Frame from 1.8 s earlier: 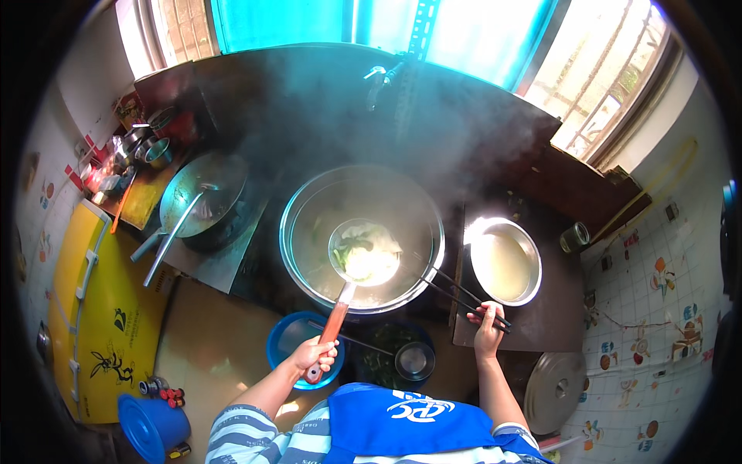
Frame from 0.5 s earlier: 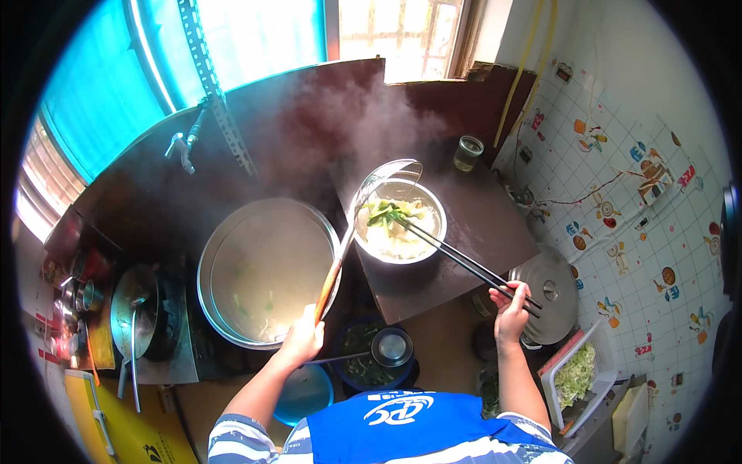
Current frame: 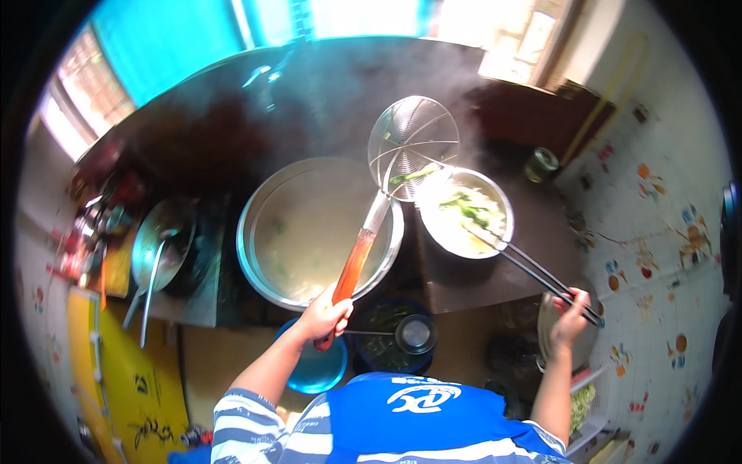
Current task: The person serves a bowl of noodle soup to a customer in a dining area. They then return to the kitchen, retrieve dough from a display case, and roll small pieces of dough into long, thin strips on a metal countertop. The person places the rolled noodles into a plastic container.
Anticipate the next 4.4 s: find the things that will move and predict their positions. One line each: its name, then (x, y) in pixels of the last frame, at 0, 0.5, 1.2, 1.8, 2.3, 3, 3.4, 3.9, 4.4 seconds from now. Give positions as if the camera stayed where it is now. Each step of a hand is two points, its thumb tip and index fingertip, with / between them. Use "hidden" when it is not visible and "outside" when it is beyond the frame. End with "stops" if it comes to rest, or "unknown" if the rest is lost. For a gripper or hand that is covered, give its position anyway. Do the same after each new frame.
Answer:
wire skimmer with wooden handle: (392, 183) (276, 258) (350, 257) (325, 254) (337, 206) (423, 190) (365, 195) (255, 369) (320, 360)
pair of long black chopsticks: (531, 269) (521, 256) (521, 253) (526, 260) (520, 247) (557, 261) (552, 262) (538, 247) (520, 254)
left hand: (350, 304)/(351, 293) (258, 291)/(257, 297) (331, 298)/(333, 297) (330, 268)/(330, 273) (323, 315)/(324, 308) (364, 310)/(363, 281) (348, 330)/(349, 311) (294, 456)/(293, 451) (315, 383)/(318, 383)
right hand: (585, 292)/(572, 291) (597, 290)/(587, 286) (593, 283)/(582, 281) (600, 296)/(590, 295) (587, 277)/(575, 275) (597, 297)/(586, 292) (599, 275)/(586, 276) (571, 287)/(562, 282) (538, 339)/(539, 340)

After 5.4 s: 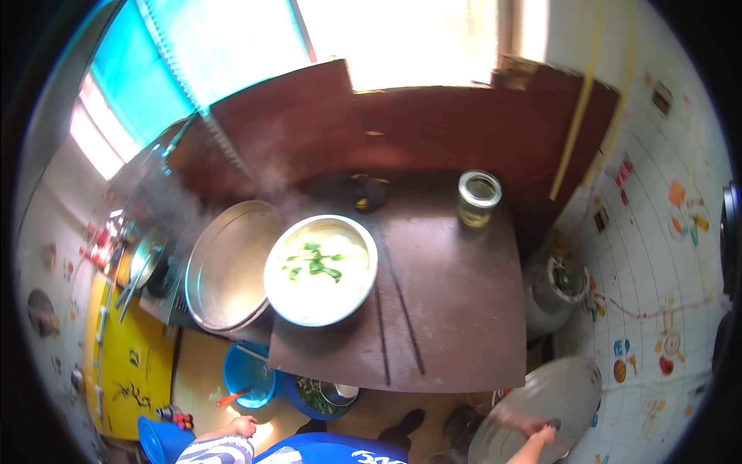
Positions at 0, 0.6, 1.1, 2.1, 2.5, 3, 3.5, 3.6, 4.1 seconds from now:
steel bowl of noodle soup: (321, 270) (321, 270) (321, 270) (330, 273) (294, 300) (174, 458) hidden hidden hidden
large round metal pot lid: (543, 420) (383, 262) (221, 262) (234, 268) (234, 268) (234, 268) hidden hidden hidden
left hand: (253, 428)/(257, 424) (242, 423)/(245, 421) (240, 442)/(243, 440) (291, 299)/(296, 290) (270, 333)/(271, 322) outside unknown
right hand: (555, 422)/(548, 421) (391, 239)/(403, 224) (218, 249)/(220, 242) (393, 240)/(391, 240) (343, 258)/(339, 249) (174, 413)/(172, 404) unknown

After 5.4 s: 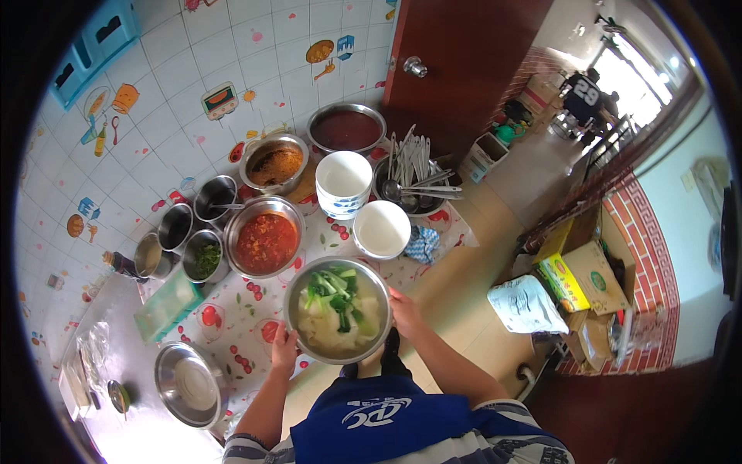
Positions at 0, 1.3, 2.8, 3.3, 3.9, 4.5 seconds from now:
steel bowl of noodle soup: (339, 310) (326, 302) (547, 200) (570, 122) (580, 99) (589, 101)
small steel serving ladle: hidden (374, 287) (514, 243) (553, 174) (574, 142) (584, 137)
left hand: (294, 333)/(288, 320) (298, 336)/(291, 326) (419, 233)/(418, 220) (505, 145)/(503, 141) (541, 112)/(540, 112) (561, 110)/(560, 110)
right hand: (383, 298)/(377, 289) (396, 296)/(390, 292) (525, 232)/(515, 237) (560, 171)/(553, 173) (578, 141)/(573, 142) (587, 137)/(583, 137)

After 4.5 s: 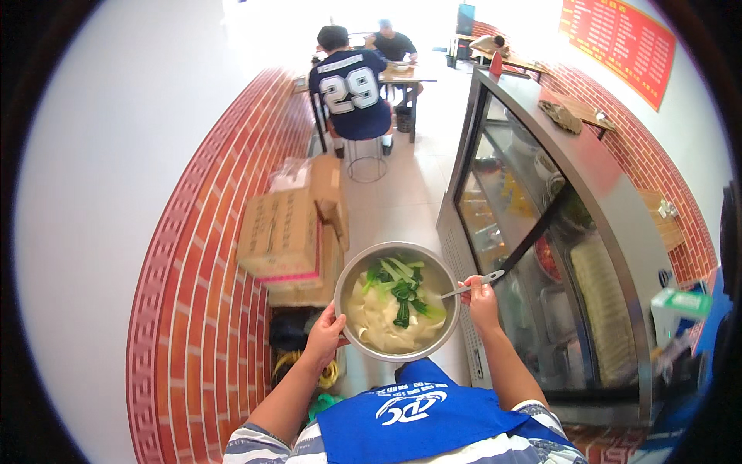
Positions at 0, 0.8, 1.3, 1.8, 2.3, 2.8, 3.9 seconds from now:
steel bowl of noodle soup: (397, 302) (410, 62) (434, 41) (432, 36) (417, 43) (409, 48) (412, 33)
small steel serving ladle: (466, 289) (450, 121) (461, 85) (454, 69) (428, 68) (417, 71) hidden
left hand: (344, 316)/(342, 298) (386, 116)/(384, 115) (413, 82)/(412, 81) (417, 70)/(415, 70) (400, 73)/(397, 74) (392, 76)/(390, 77) (416, 104)/(419, 113)
right hand: (474, 276)/(465, 283) (457, 116)/(451, 120) (466, 81)/(462, 85) (458, 65)/(455, 69) (431, 65)/(429, 68) (419, 67)/(418, 71) (409, 74)/(408, 76)

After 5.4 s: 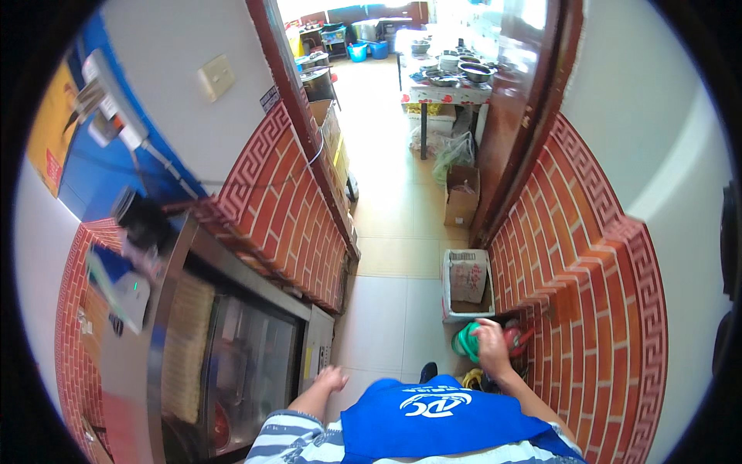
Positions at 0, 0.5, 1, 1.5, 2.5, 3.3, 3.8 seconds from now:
left hand: (343, 377)/(335, 368) (336, 317)/(331, 321) (381, 134)/(377, 132) (323, 87)/(317, 93) (335, 64)/(332, 65) (361, 45)/(360, 46) (370, 53)/(375, 54)
right hand: (479, 331)/(471, 336) (417, 171)/(417, 176) (446, 100)/(442, 106) (383, 83)/(384, 82) (366, 58)/(368, 60) (381, 45)/(382, 47) (377, 51)/(379, 51)

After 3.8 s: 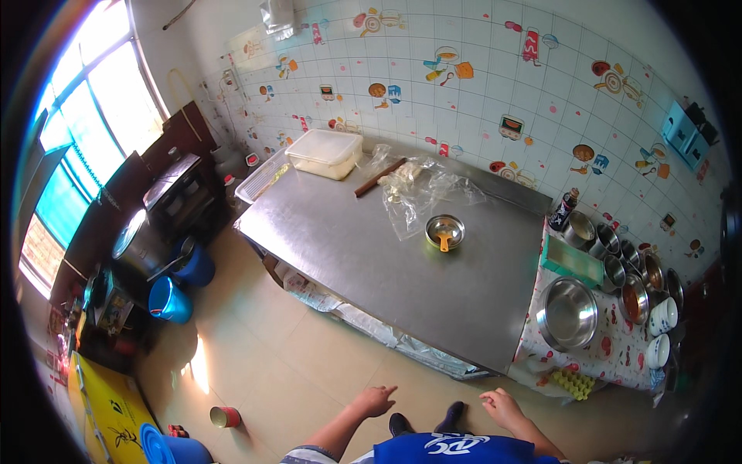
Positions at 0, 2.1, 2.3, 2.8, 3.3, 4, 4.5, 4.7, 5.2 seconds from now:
left hand: (394, 403)/(395, 385) (458, 216)/(453, 205) (568, 268)/(573, 248) (639, 389)/(641, 388) unknown
right hand: (484, 405)/(482, 400) (547, 448)/(548, 447) outside/(561, 463) outside unknown

